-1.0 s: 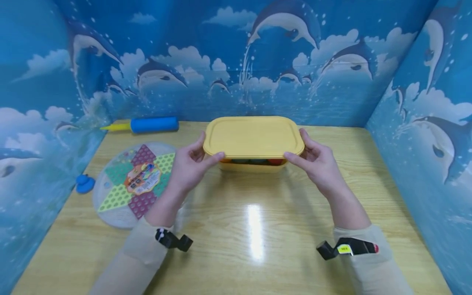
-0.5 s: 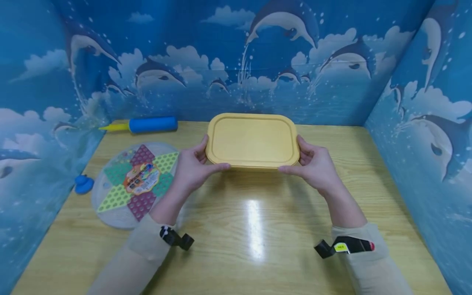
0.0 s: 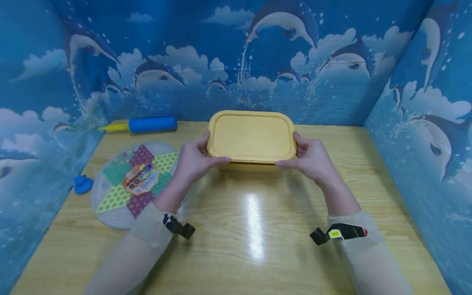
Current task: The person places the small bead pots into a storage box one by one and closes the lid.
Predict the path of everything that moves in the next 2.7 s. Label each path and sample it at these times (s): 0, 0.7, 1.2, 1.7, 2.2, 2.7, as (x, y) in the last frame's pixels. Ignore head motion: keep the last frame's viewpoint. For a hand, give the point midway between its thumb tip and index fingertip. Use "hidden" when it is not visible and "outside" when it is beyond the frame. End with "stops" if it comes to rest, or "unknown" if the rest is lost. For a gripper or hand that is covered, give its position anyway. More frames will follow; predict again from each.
right hand: (285, 146) (278, 150) (278, 151) (281, 146) (277, 150) (277, 151)

